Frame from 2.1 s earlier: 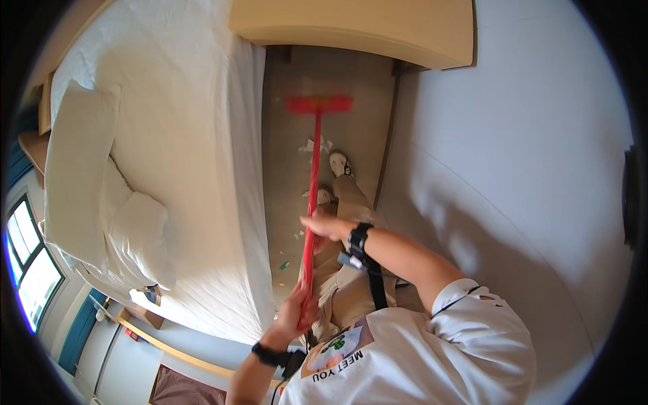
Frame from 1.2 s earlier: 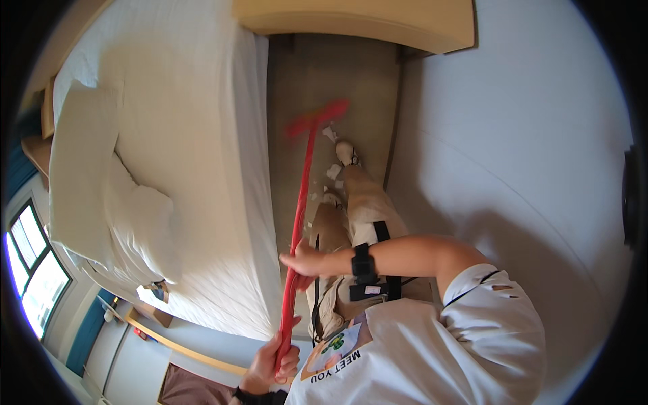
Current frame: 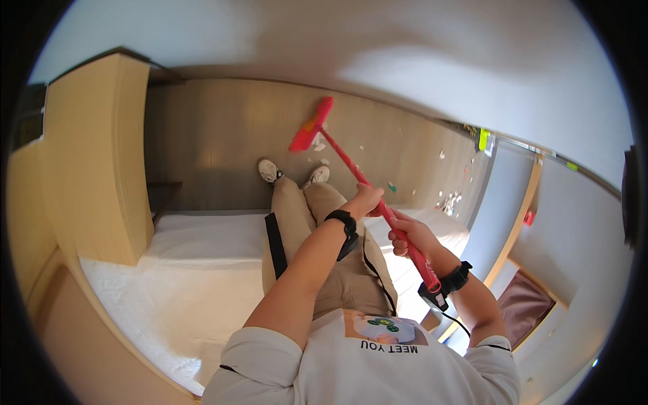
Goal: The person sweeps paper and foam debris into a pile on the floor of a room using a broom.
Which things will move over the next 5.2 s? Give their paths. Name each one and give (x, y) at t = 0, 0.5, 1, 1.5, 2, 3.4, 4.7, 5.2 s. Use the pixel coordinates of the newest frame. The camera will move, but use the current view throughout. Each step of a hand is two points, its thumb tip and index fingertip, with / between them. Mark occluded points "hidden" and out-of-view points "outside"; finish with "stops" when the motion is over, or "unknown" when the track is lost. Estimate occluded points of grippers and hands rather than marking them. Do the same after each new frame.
red broom: (354, 170) (345, 186) (419, 194) (397, 223) (442, 227) (472, 214) (498, 224) (486, 211)
left hand: (367, 191)/(360, 192) (359, 194)/(353, 200) (417, 212)/(411, 213) (392, 237)/(387, 242) (436, 247)/(429, 248) (499, 214)/(495, 212) (514, 225)/(517, 224) (504, 222)/(504, 220)
right hand: (382, 222)/(373, 211) (385, 227)/(370, 216) (429, 230)/(422, 222) (408, 253)/(398, 242) (443, 262)/(434, 254) (462, 193)/(462, 191) (491, 210)/(490, 208) (470, 199)/(472, 198)

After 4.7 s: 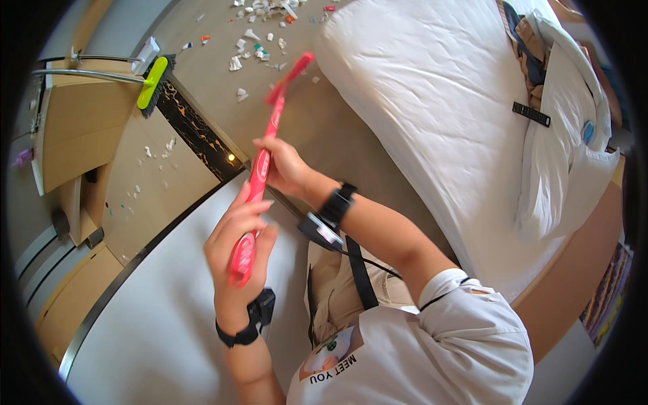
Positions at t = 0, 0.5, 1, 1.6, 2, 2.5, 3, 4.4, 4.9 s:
red broom: (270, 134) (269, 130) (207, 2) (202, 5) outside outside outside outside outside
left hand: (275, 224)/(261, 228) (239, 115)/(238, 122) (161, 15)/(154, 18) outside outside outside outside outside unknown
right hand: (260, 139)/(262, 145) (275, 128)/(272, 131) (210, 27)/(207, 31) (187, 33)/(184, 35) outside outside outside outside outside

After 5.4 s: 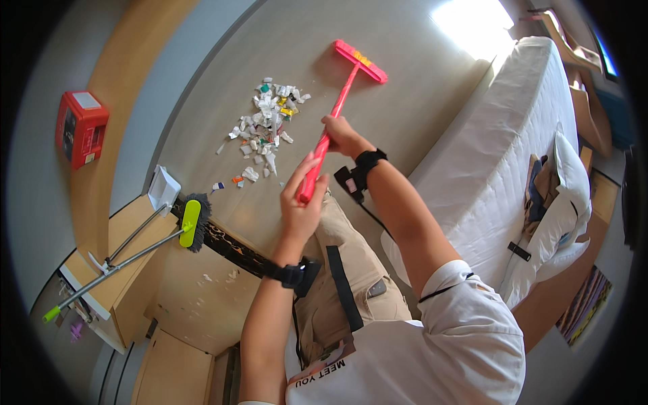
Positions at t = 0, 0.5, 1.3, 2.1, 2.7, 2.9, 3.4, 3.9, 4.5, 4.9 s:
red broom: (335, 113) (265, 184) (214, 227) (153, 246) (170, 255) (184, 248) (180, 234) (164, 240) (134, 241) (131, 236)
white long-handled dustpan: (163, 190) (163, 190) (163, 190) (163, 190) (163, 190) (163, 190) (163, 190) (166, 193) (177, 189) (196, 208)
left hand: (320, 185)/(315, 166) (264, 299)/(248, 280) (263, 309)/(236, 297) (183, 293)/(176, 289) (213, 303)/(200, 300) (220, 282)/(209, 273) (167, 314)/(149, 284) (114, 256)/(111, 264) (128, 266)/(130, 269) (156, 304)/(158, 307)
right hand: (319, 122)/(320, 131) (258, 195)/(266, 198) (235, 231)/(241, 231) (174, 239)/(181, 237) (198, 250)/(205, 246) (209, 240)/(215, 235) (185, 237)/(196, 237) (168, 245)/(173, 246) (135, 239)/(137, 247) (128, 233)/(130, 237)

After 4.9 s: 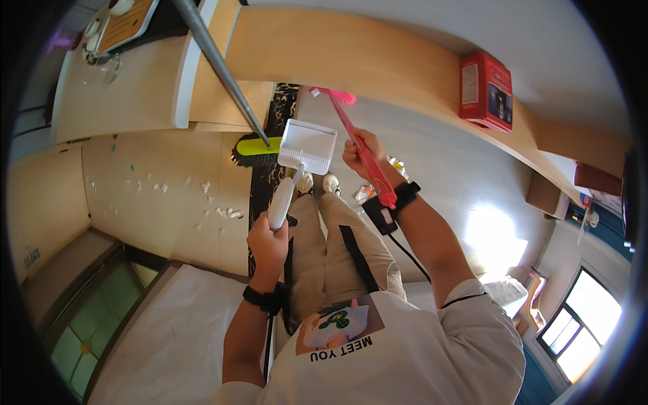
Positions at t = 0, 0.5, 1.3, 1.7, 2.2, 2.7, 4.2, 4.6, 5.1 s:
red broom: (355, 140) (365, 157) (376, 166) (359, 177) (369, 159) (414, 197) (420, 204) (419, 190) (397, 190)
white long-handled dustpan: (306, 150) (299, 167) (292, 170) (293, 171) (298, 165) (303, 128) (305, 103) (297, 104) (305, 100)
left hand: (283, 215)/(275, 218) (277, 232)/(269, 234) (269, 231)/(261, 234) (272, 231)/(263, 236) (273, 216)/(263, 223) (278, 144)/(263, 153) (288, 102)/(265, 93) (277, 93)/(258, 89) (280, 95)/(260, 88)
right hand: (353, 130)/(352, 138) (363, 154)/(365, 163) (377, 173)/(375, 165) (360, 185)/(357, 176) (372, 159)/(367, 154) (425, 215)/(421, 209) (431, 215)/(427, 221) (429, 206)/(421, 203) (402, 196)/(396, 196)

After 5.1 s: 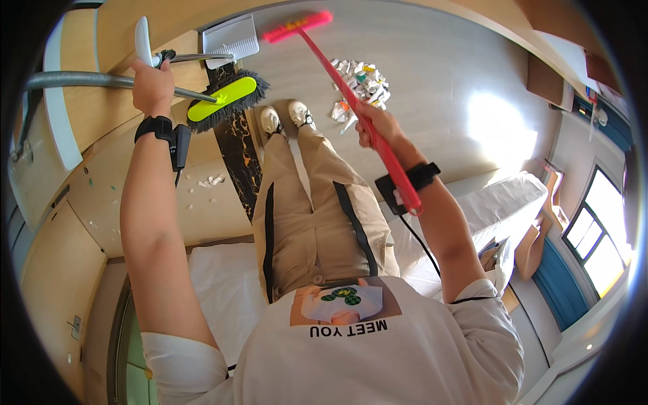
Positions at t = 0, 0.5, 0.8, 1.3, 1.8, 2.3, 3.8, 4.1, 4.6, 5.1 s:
red broom: (352, 101) (381, 127) (384, 141) (263, 266) (161, 312) (120, 309) (91, 289) (98, 286) (96, 299) (105, 289)
left hand: (166, 61)/(144, 68) (187, 101)/(150, 99) (227, 213)/(216, 213) (236, 284)/(221, 276) (185, 302)/(181, 287) (115, 301)/(120, 297) (93, 282)/(96, 280) (100, 279)/(102, 274) (102, 297)/(104, 295) (114, 293)/(119, 293)
right hand: (360, 108)/(354, 110) (403, 149)/(394, 143) (400, 160)/(393, 153) (281, 266)/(290, 276) (169, 320)/(174, 318) (120, 319)/(122, 311) (90, 297)/(91, 294) (91, 302)/(94, 296) (96, 317)/(98, 311) (106, 314)/(109, 307)

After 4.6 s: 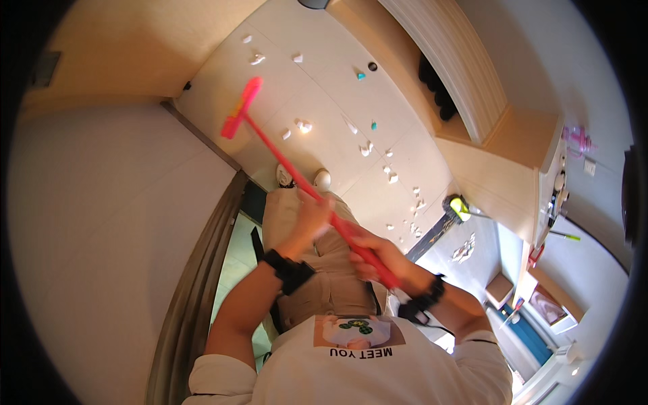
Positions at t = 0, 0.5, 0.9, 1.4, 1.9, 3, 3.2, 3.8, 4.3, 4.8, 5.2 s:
red broom: (294, 172) (358, 206) (401, 209) (298, 61) (395, 123) (450, 206) (444, 204) (431, 234) (461, 252) (466, 189) (466, 238)
left hand: (324, 198)/(312, 195) (376, 234)/(362, 236) (424, 250)/(400, 242) (307, 76)/(300, 82) (415, 166)/(399, 173) (443, 240)/(435, 244) (437, 240)/(427, 243) (417, 256)/(410, 244) (449, 277)/(444, 266) (446, 208)/(444, 209) (451, 261)/(444, 250)
right hand: (354, 238)/(338, 223) (400, 262)/(388, 251) (441, 286)/(431, 270) (328, 85)/(316, 83) (450, 184)/(430, 181) (460, 259)/(449, 249) (452, 269)/(438, 257) (440, 275)/(432, 265) (457, 289)/(452, 281) (471, 224)/(465, 214) (475, 271)/(465, 264)

